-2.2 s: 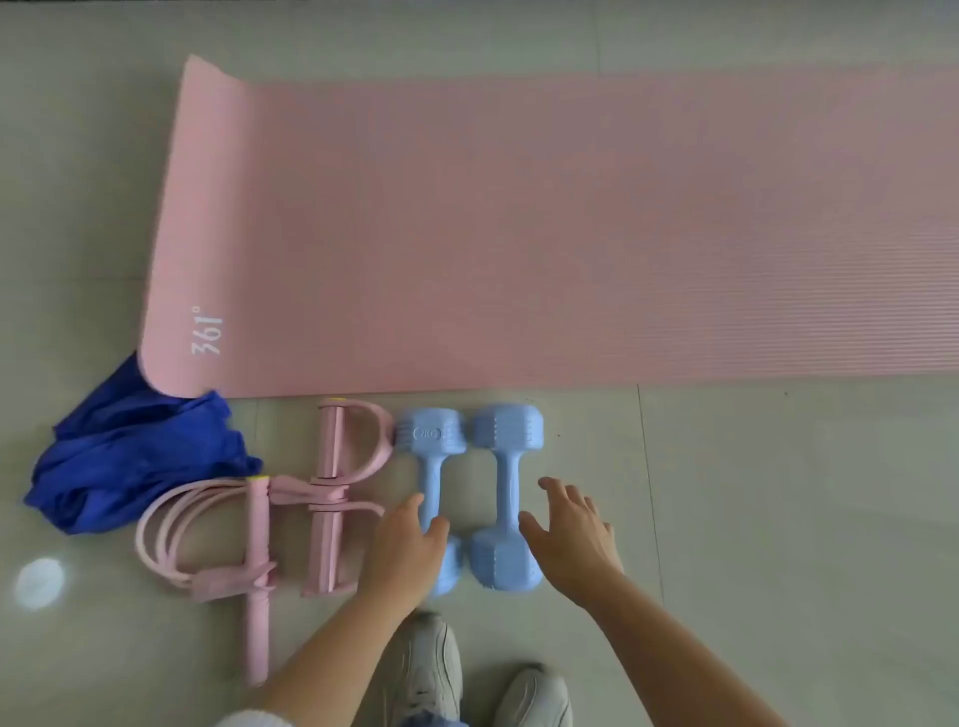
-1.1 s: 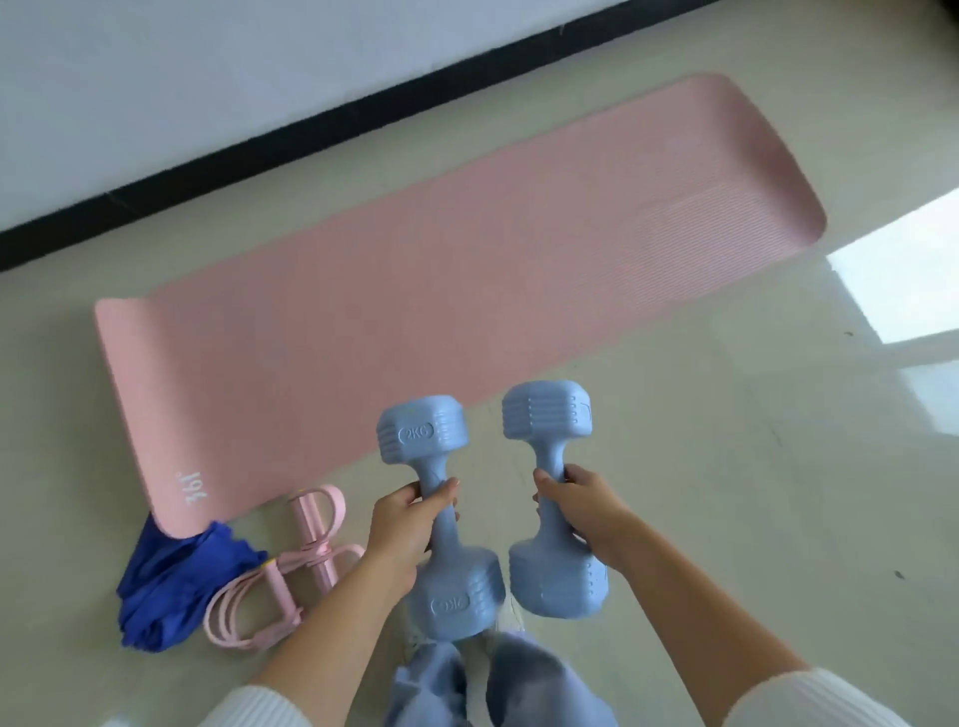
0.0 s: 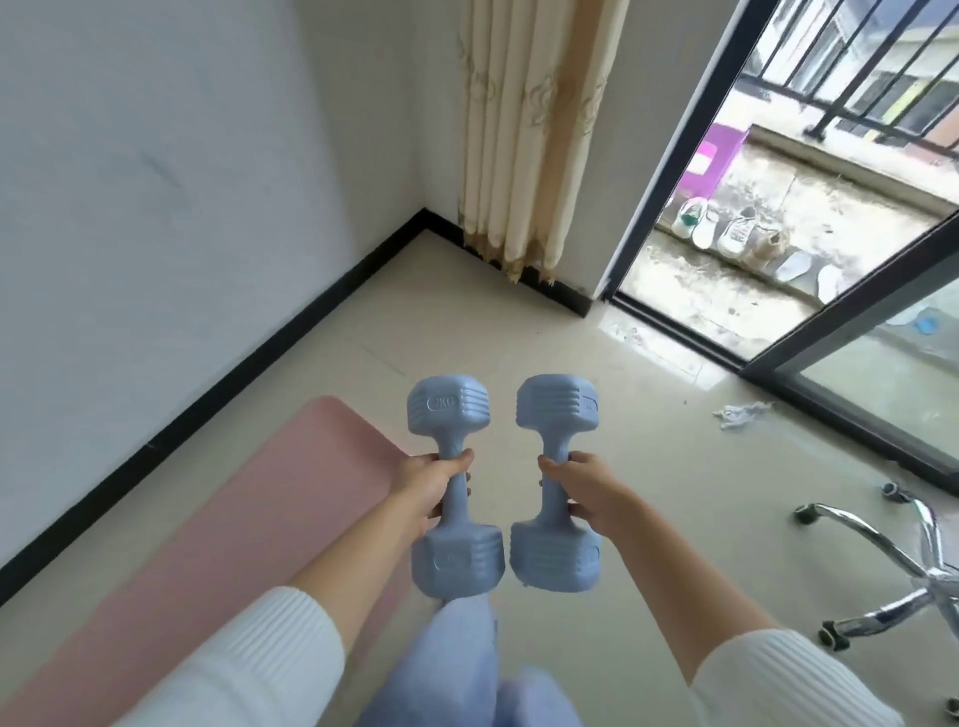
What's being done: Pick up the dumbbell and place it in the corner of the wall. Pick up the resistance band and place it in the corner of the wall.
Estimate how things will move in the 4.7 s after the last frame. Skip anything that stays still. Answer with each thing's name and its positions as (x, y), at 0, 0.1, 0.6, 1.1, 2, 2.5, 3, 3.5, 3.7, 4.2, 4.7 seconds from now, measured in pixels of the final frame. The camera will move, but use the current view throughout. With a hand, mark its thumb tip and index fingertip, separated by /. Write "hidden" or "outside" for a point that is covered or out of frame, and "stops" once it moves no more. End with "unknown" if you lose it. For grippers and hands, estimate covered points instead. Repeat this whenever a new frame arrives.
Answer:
light blue dumbbell: (454, 486) (484, 415) (553, 242) (525, 272) (521, 302) (518, 305) (520, 304) (525, 298) (525, 298) (525, 298) hidden
light blue dumbbell: (556, 483) (580, 417) (611, 260) (560, 288) (543, 319) (544, 315) (545, 316) (550, 313) (550, 313) (550, 313) hidden
left hand: (477, 454)/(469, 468) (507, 387)/(498, 400) (567, 225)/(562, 236) (536, 261)/(533, 269) (531, 293)/(529, 298) (527, 298)/(525, 301) (529, 298)/(526, 303) (508, 249)/(505, 253) (481, 227)/(475, 230) (439, 352)/(409, 356) outside
right hand: (541, 463)/(542, 473) (566, 401)/(567, 411) (602, 247)/(601, 262) (557, 279)/(556, 286) (540, 311)/(541, 317) (542, 308)/(539, 311) (544, 308)/(545, 316) (532, 261)/(533, 262) (516, 236)/(518, 235) (480, 325)/(457, 307) outside

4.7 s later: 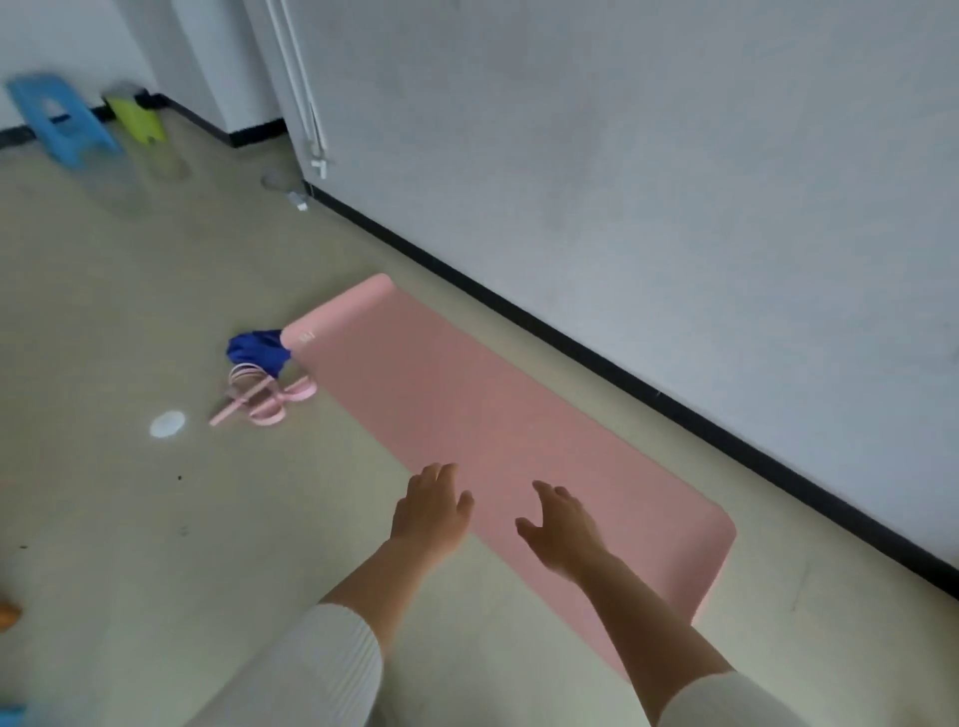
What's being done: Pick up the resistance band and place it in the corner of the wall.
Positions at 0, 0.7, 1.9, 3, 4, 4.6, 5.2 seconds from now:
pink pedal resistance band: (264, 396) (264, 396) (264, 396) (236, 287) (364, 409) (774, 586) outside
left hand: (465, 483)/(453, 457) (195, 323)/(189, 318) (216, 374)/(216, 374) (205, 290)/(204, 292) (340, 378)/(334, 376) (727, 514)/(724, 518) outside
right hand: (518, 512)/(536, 473) (237, 333)/(256, 315) (252, 371)/(266, 369) (238, 296)/(248, 295) (341, 457)/(335, 463) (743, 645)/(753, 654) outside

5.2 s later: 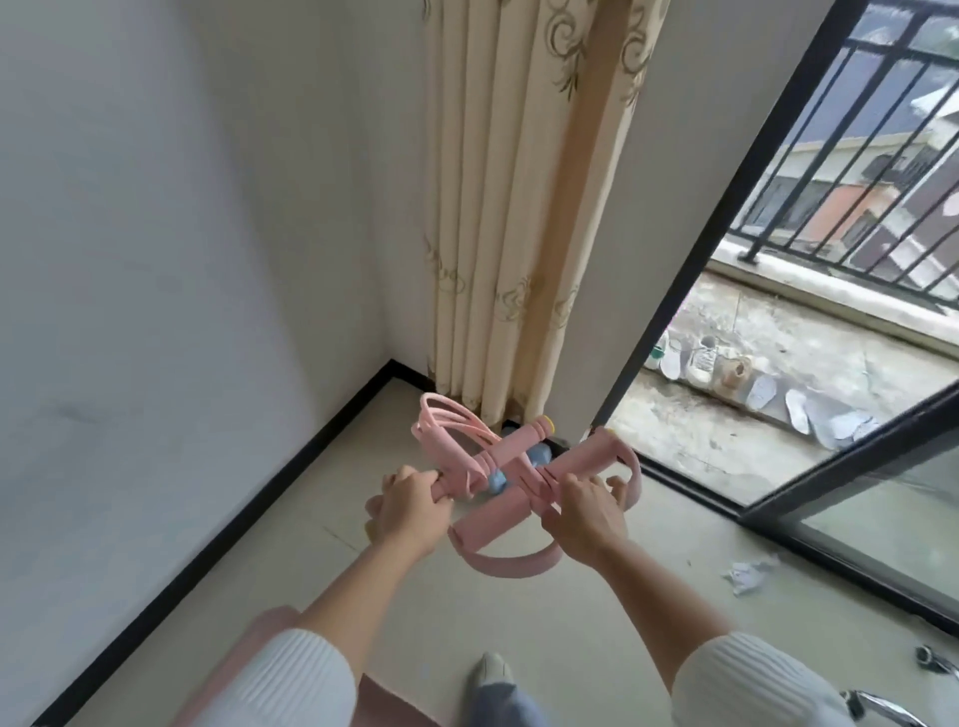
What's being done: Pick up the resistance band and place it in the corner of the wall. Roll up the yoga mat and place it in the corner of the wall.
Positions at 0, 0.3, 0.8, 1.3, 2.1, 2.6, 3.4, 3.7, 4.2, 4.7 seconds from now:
pink pedal resistance band: (518, 477) (480, 403) (435, 388) (436, 437) (441, 447) stops
left hand: (444, 487)/(441, 497) (428, 397)/(424, 400) (405, 370)/(411, 370) (417, 422)/(425, 417) (428, 440)/(437, 440) (417, 410)/(426, 406) (396, 421)/(382, 407) (369, 533)/(344, 519) outside outside
right hand: (556, 502)/(563, 502) (507, 426)/(511, 422) (444, 403)/(449, 412) (438, 444)/(439, 452) (440, 456)/(441, 455) (437, 425)/(442, 426) (441, 405)/(439, 396) (418, 500)/(412, 479) outside outside

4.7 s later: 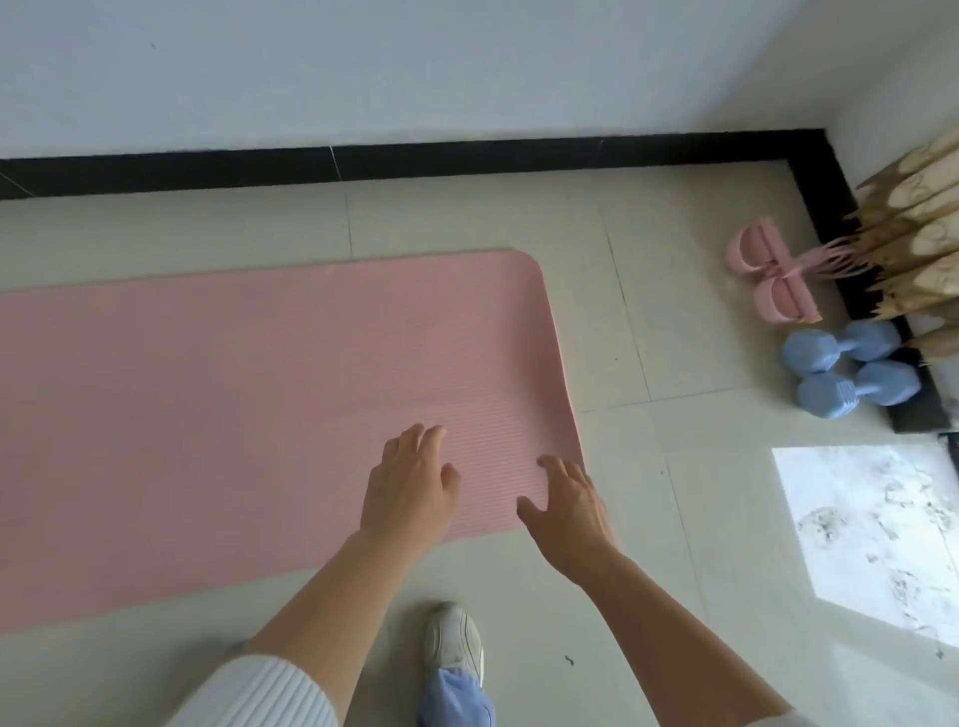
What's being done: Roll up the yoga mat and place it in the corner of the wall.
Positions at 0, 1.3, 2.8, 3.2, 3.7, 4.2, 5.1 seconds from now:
pink yoga mat: (210, 435) (351, 405) (426, 396) (418, 399) (427, 391) (405, 396) (298, 404)
left hand: (446, 455)/(438, 416) (415, 420)/(425, 394) (482, 378)/(481, 382) (450, 382)/(451, 380) (422, 377)/(421, 353) (365, 400)/(375, 362) (253, 432)/(255, 425)
right hand: (521, 489)/(537, 451) (551, 405)/(560, 406) (485, 434)/(493, 416) (455, 425)/(450, 414) (419, 431)/(442, 410) (402, 431)/(427, 404) (288, 431)/(275, 424)

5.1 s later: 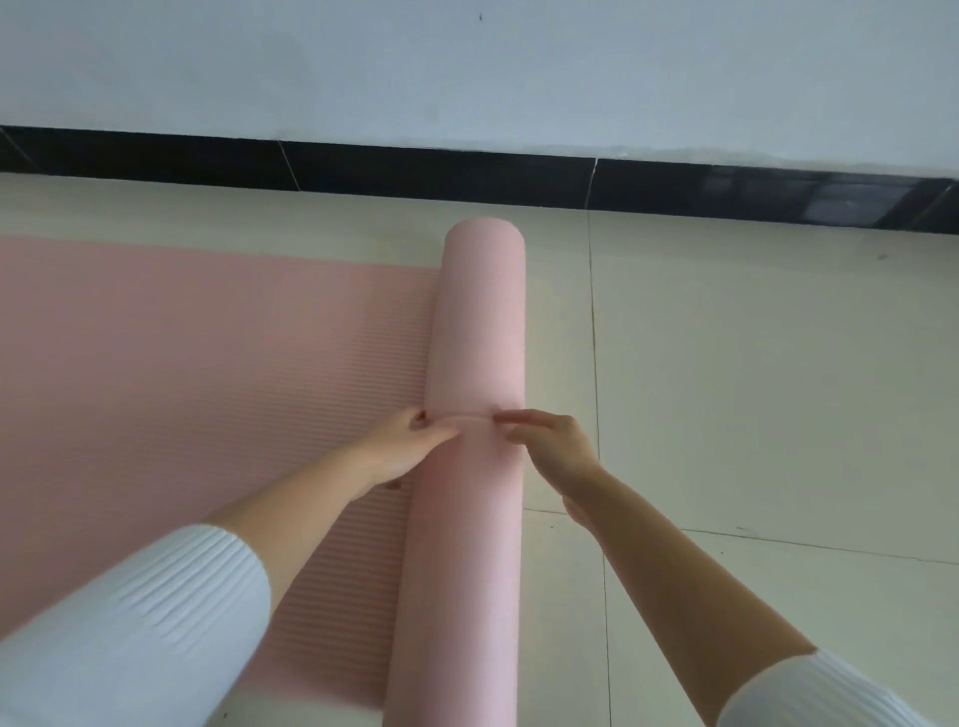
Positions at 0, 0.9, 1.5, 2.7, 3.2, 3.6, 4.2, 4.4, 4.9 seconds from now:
pink yoga mat: (472, 442) (610, 458) (684, 478) (718, 478) (634, 452) (524, 436) (412, 416) (394, 414) (359, 416)
left hand: (458, 424)/(457, 420) (609, 452)/(576, 399) (662, 468)/(646, 424) (731, 490)/(688, 394) (584, 450)/(586, 416) (495, 434)/(488, 431) (398, 398)/(401, 384) (354, 401)/(354, 355) (323, 392)/(326, 367)
right hand: (510, 437)/(490, 421) (636, 440)/(626, 438) (707, 443)/(723, 458) (762, 475)/(754, 488) (680, 420)/(665, 438) (556, 402)/(551, 414) (476, 350)/(468, 346) (457, 412)/(447, 389) (382, 397)/(399, 413)

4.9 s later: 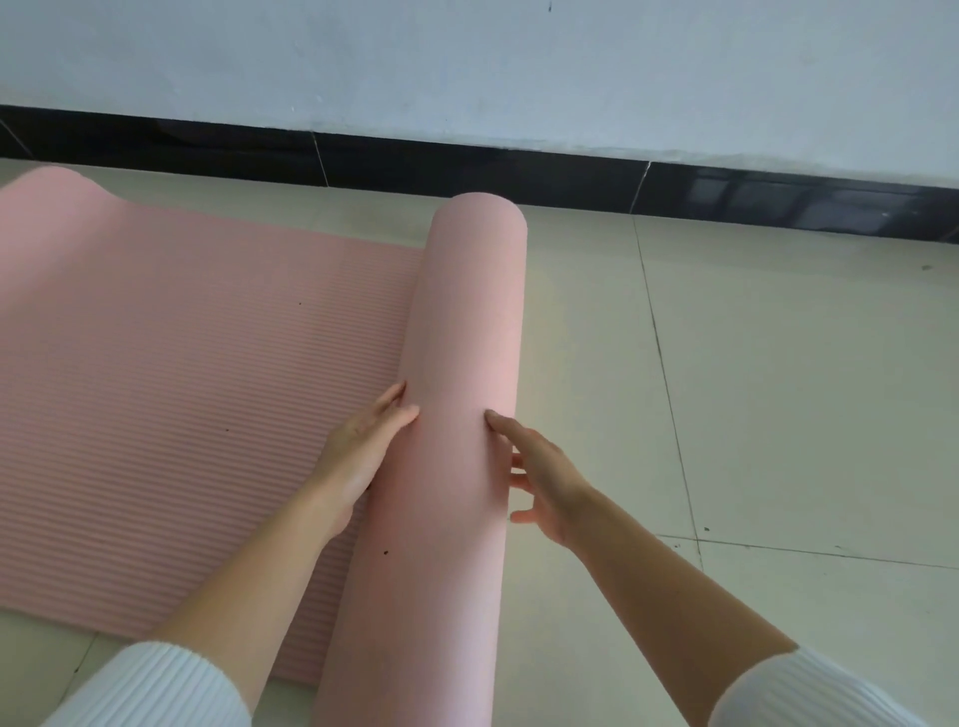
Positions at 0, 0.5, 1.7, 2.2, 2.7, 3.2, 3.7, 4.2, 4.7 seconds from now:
pink yoga mat: (453, 435) (607, 463) (814, 494) (723, 465) (570, 443) (512, 443) (440, 434) (572, 453) (733, 489)
left hand: (420, 409)/(412, 380) (604, 463)/(572, 404) (822, 483)/(753, 438) (646, 455)/(658, 440) (531, 398)/(518, 385) (471, 453)/(461, 373) (423, 428)/(383, 359) (591, 475)/(541, 373) (740, 498)/(658, 419)
right hand: (485, 414)/(485, 429) (658, 452)/(632, 460) (887, 502)/(864, 479) (781, 430)/(771, 445) (579, 348)/(569, 351) (547, 376)/(534, 368) (497, 404)/(526, 389) (639, 457)/(648, 458) (804, 476)/(781, 458)

